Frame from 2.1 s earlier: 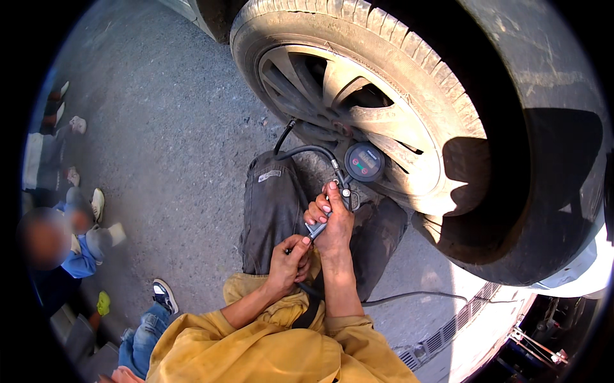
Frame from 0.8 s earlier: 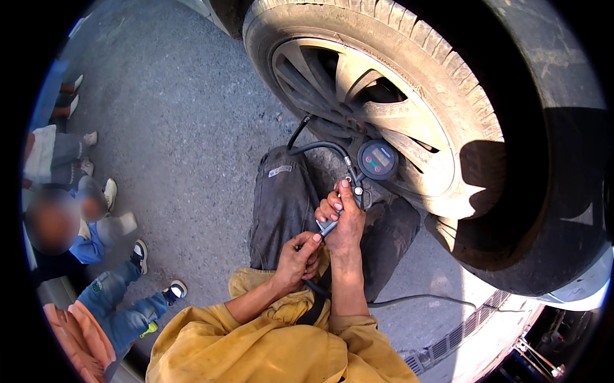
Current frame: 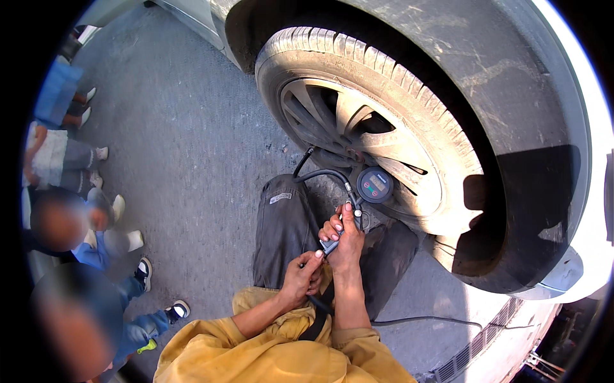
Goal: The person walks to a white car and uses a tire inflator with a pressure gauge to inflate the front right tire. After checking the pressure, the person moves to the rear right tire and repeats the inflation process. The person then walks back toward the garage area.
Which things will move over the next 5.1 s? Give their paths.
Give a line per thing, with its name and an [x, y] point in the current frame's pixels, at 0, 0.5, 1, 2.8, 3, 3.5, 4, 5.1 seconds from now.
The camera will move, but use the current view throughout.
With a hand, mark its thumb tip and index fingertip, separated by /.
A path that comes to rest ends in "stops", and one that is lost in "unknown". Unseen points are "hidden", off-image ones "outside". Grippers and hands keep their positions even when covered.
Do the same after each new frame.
left hand: [319, 252]/[323, 265] [307, 244]/[318, 263] [304, 239]/[317, 257] [301, 240]/[312, 258] [301, 240]/[313, 258] [300, 240]/[306, 251] [302, 241]/[309, 252] [306, 155]/[297, 159]
right hand: [352, 205]/[341, 212] [350, 201]/[340, 210] [350, 198]/[340, 207] [347, 201]/[337, 207] [347, 202]/[336, 207] [354, 217]/[331, 211] [351, 212]/[328, 213] [341, 207]/[329, 220]

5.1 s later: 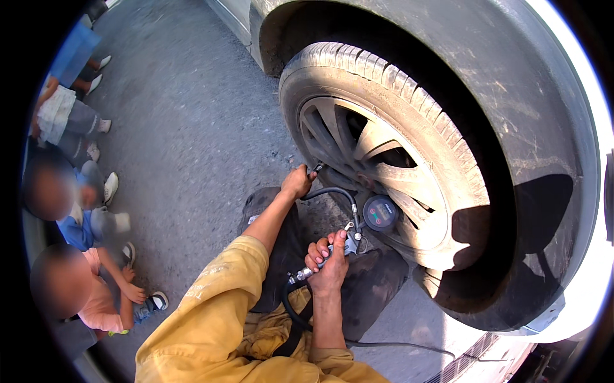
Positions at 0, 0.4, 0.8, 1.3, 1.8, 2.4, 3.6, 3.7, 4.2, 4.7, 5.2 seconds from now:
left hand: [314, 170]/[304, 172] [325, 170]/[319, 173] [327, 168]/[322, 173] [325, 167]/[320, 171] stops

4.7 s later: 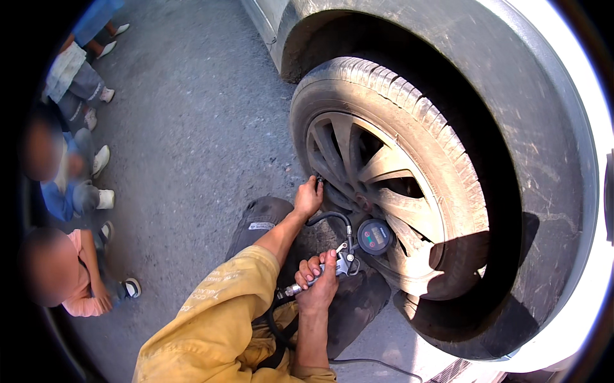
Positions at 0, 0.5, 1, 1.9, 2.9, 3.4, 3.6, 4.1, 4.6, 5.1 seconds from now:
left hand: [321, 181]/[316, 180] [320, 180]/[314, 179] [321, 179]/[316, 177] [296, 284]/[300, 279] [296, 283]/[294, 287] [292, 283]/[292, 287] [292, 283]/[291, 288] [287, 283]/[285, 293] unknown

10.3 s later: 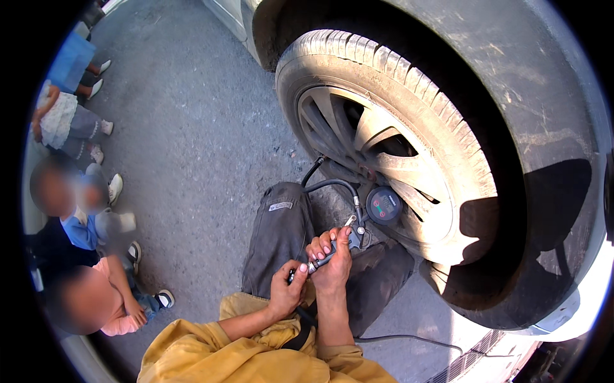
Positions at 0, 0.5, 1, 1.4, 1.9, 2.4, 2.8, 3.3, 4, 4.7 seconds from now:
right hand: [352, 227]/[334, 239] [353, 228]/[335, 239] [355, 231]/[331, 226] [363, 225]/[348, 216] stops

